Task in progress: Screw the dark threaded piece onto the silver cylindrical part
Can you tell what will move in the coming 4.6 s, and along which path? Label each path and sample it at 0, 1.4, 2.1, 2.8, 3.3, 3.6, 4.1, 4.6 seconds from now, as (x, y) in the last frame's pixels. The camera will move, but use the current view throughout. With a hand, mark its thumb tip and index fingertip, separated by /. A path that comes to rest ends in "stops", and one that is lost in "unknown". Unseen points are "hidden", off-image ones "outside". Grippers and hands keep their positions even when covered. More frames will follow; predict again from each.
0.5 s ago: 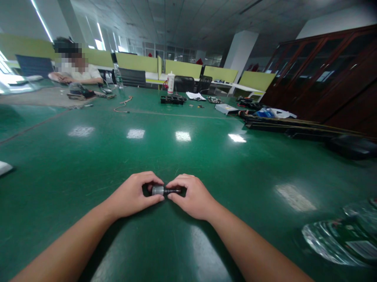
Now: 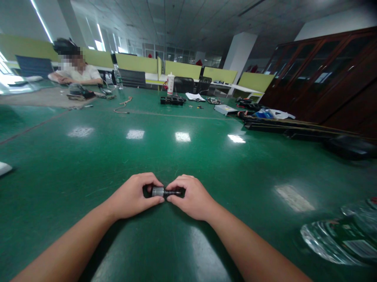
dark threaded piece: (174, 193) (177, 190) (186, 182) (173, 191) (173, 192) stops
left hand: (163, 200)/(162, 193) (160, 199)/(157, 192) (157, 197)/(155, 190) (164, 197)/(162, 193) stops
right hand: (169, 198)/(166, 193) (174, 194)/(171, 191) (184, 184)/(181, 182) (172, 195)/(166, 187) (172, 195)/(165, 188) (172, 195)/(165, 190) (172, 195)/(165, 192) (169, 200)/(165, 195)

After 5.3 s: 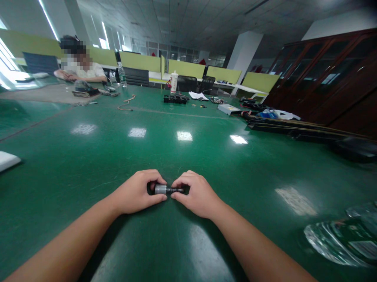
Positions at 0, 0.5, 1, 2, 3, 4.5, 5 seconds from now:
right hand: (173, 195)/(172, 191) (176, 191)/(175, 189) (179, 190)/(177, 187) (177, 190)/(173, 184) (174, 193)/(170, 189) (173, 194)/(174, 190) (175, 192)/(174, 190)

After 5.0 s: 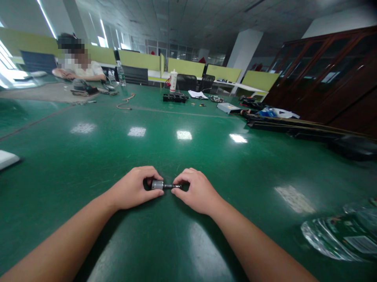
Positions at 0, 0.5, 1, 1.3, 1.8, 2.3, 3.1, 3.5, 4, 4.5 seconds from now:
dark threaded piece: (178, 186) (180, 185) (189, 181) (189, 180) (186, 171) (184, 183) (177, 188) stops
right hand: (174, 190)/(173, 187) (175, 189)/(174, 186) (182, 182)/(184, 182) (181, 178)/(183, 183) (184, 175)/(181, 171) (179, 186)/(175, 182) (171, 193)/(168, 188) stops

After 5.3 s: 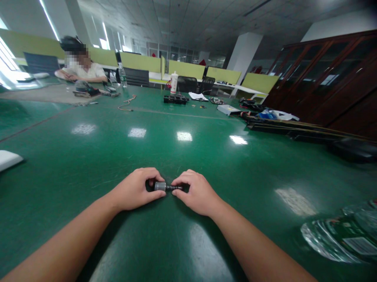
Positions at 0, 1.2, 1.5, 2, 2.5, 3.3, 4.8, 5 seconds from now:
silver cylindrical part: (162, 186) (160, 183) (159, 183) (156, 180) (158, 182) (163, 188) stops
dark threaded piece: (178, 187) (183, 185) (184, 184) (191, 179) (186, 182) (178, 188) stops
left hand: (164, 193)/(163, 187) (162, 189)/(161, 184) (162, 189)/(161, 183) (159, 187)/(158, 181) (161, 188)/(160, 182) (166, 195)/(167, 187) (165, 196)/(165, 189) (165, 197)/(165, 190)
right hand: (174, 192)/(171, 188) (179, 188)/(177, 185) (179, 188)/(179, 184) (186, 182)/(186, 180) (181, 186)/(179, 183) (173, 193)/(170, 185) (172, 195)/(169, 192) (172, 195)/(169, 192)

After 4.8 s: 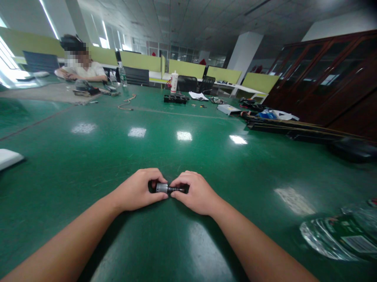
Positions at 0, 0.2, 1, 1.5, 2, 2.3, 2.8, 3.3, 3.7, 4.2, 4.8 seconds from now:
silver cylindrical part: (164, 188) (164, 188) (163, 188) (163, 187) (163, 186) (161, 184) (161, 183) (159, 180) (164, 185) stops
dark threaded piece: (178, 190) (178, 189) (178, 189) (179, 188) (179, 188) (181, 186) (185, 184) (189, 181) (179, 185) stops
left hand: (166, 195)/(166, 188) (166, 195)/(166, 189) (166, 196)/(166, 188) (165, 194)/(165, 187) (165, 194)/(165, 187) (164, 191)/(164, 184) (165, 190)/(164, 183) (163, 187)/(162, 181) (167, 192)/(166, 184) (168, 192)/(168, 185) (167, 194)/(169, 187)
right hand: (172, 194)/(170, 190) (173, 194)/(170, 190) (174, 194)/(171, 190) (175, 194)/(172, 190) (175, 194)/(174, 189) (177, 190)/(176, 186) (182, 188)/(181, 185) (184, 185)/(182, 181) (176, 189)/(173, 185) (174, 189)/(171, 187) (174, 194)/(170, 188)

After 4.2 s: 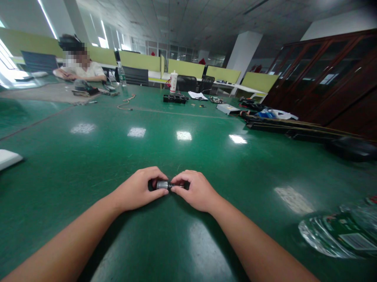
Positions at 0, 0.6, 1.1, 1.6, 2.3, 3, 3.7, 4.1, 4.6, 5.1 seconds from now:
dark threaded piece: (178, 186) (177, 187) (177, 188) (178, 188) (179, 188) (181, 185) (190, 179) (187, 181) (178, 185) (177, 186)
right hand: (173, 188)/(170, 186) (173, 193)/(169, 188) (173, 193)/(169, 189) (173, 193)/(170, 189) (175, 193)/(173, 189) (178, 189)/(176, 187) (187, 182)/(184, 179) (183, 184)/(180, 181) (173, 190)/(170, 185) (173, 188)/(168, 186)

